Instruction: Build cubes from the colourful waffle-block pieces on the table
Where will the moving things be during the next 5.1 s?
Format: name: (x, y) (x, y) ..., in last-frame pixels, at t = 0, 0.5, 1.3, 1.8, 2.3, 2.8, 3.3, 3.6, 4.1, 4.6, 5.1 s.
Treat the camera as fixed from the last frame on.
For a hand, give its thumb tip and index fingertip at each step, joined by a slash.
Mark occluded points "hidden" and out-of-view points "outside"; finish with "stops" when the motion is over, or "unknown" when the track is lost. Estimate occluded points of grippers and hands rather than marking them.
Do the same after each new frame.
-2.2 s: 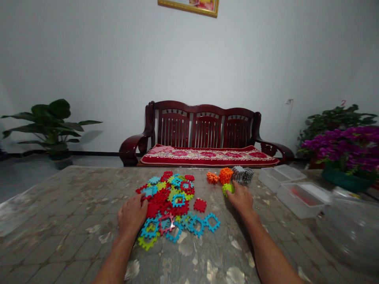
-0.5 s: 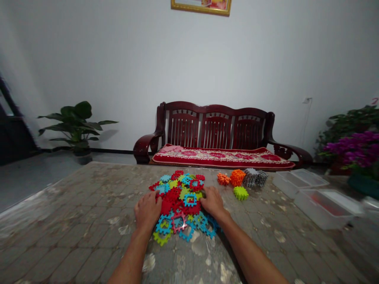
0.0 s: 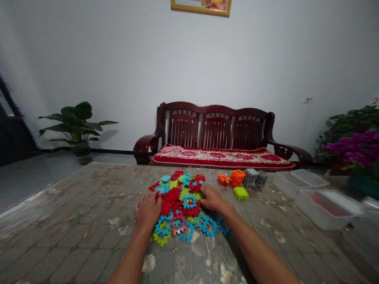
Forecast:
lime green waffle piece: (198, 196) (221, 196) (240, 186) (244, 189) (244, 191) (246, 190) (251, 185) (240, 190) stops
right hand: (200, 201)/(197, 195) (225, 202)/(220, 189) (238, 188)/(243, 183) (241, 189)/(248, 183) (246, 188)/(247, 188) (246, 190)/(247, 188) (253, 189)/(252, 184) (243, 192)/(242, 187) (238, 193)/(244, 184) (236, 194)/(244, 183) (239, 194)/(246, 186)

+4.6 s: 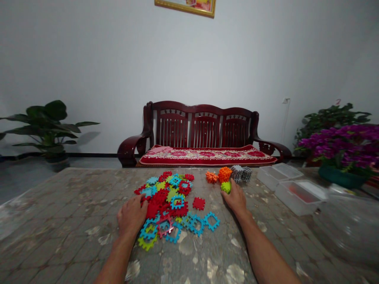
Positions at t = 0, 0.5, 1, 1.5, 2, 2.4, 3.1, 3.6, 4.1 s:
red waffle frame piece: (185, 186) (185, 186) (185, 186) (185, 186) (185, 186) (185, 186) (191, 190) (196, 193) (206, 195)
left hand: (144, 200)/(144, 196) (144, 200)/(144, 196) (143, 199)/(144, 195) (145, 200)/(146, 195) (146, 200)/(146, 195) (146, 200)/(146, 195) (150, 202)/(150, 195) (153, 202)/(153, 195) (155, 201)/(157, 194)
right hand: (223, 191)/(230, 179) (226, 191)/(233, 182) (226, 190)/(235, 182) (227, 185)/(235, 176) (231, 185)/(231, 177) (227, 186)/(226, 179) unknown

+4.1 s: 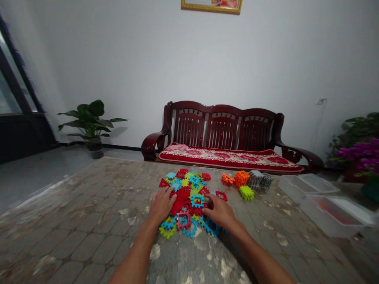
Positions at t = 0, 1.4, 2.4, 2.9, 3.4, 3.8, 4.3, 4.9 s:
red square waffle piece: hidden (242, 209) (257, 193) (258, 194) (260, 195) (261, 195) (261, 195) hidden
red waffle frame piece: (221, 196) (221, 196) (221, 196) (221, 196) (221, 196) (221, 196) (227, 189) (262, 192)
blue waffle frame piece: (198, 201) (226, 208) stops
right hand: (205, 209)/(204, 197) (247, 216)/(245, 212) (258, 196)/(260, 196) (257, 197)/(260, 196) (261, 196)/(258, 192) (223, 199)/(220, 190) (227, 193)/(228, 184) (258, 192)/(264, 192)

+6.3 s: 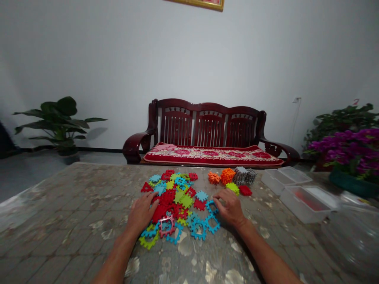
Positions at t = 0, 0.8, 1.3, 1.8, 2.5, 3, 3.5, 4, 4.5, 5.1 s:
red square waffle piece: (200, 204) (200, 203) (200, 197) (200, 199) (227, 178) (246, 187) stops
small light blue gear piece: (202, 196) (204, 191) (205, 187) stops
right hand: (215, 197)/(214, 200) (203, 208)/(201, 199) (204, 207)/(201, 196) (203, 205)/(202, 193) (228, 183)/(231, 178) (248, 190)/(252, 187) (246, 191)/(250, 187) (245, 191)/(248, 188) (219, 193)/(215, 191) (196, 199)/(195, 198)

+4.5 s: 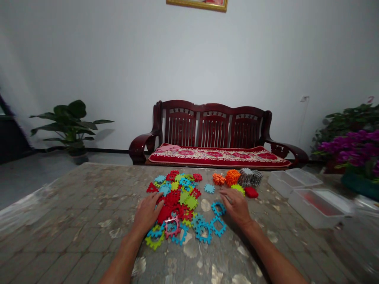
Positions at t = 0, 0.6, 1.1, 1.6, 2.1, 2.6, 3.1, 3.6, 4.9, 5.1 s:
red waffle piece: (196, 193) (197, 194) (201, 197) (206, 194) (206, 196) (205, 194) (236, 180) (252, 189) stops
right hand: (224, 194)/(220, 192) (201, 200)/(200, 199) (205, 201)/(203, 196) (209, 199)/(207, 192) (209, 202)/(209, 195) (207, 198)/(206, 193) (234, 183)/(235, 180) (253, 189)/(256, 189) (252, 190)/(260, 185) (241, 188)/(239, 183)

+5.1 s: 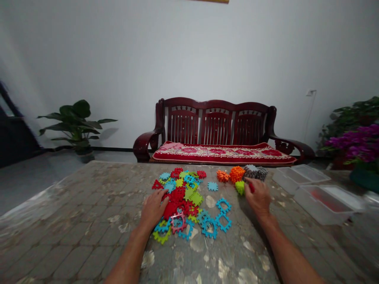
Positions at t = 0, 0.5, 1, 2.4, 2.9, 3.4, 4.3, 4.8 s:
red waffle frame piece: (191, 209) (191, 209) (192, 207) (218, 191) (237, 176) (256, 185) stops
right hand: (246, 185)/(244, 179) (201, 204)/(197, 202) (193, 212)/(196, 204) (219, 194)/(219, 188) (236, 181)/(241, 172) (256, 186)/(262, 179) (252, 189)/(261, 181) (254, 187)/(264, 180)

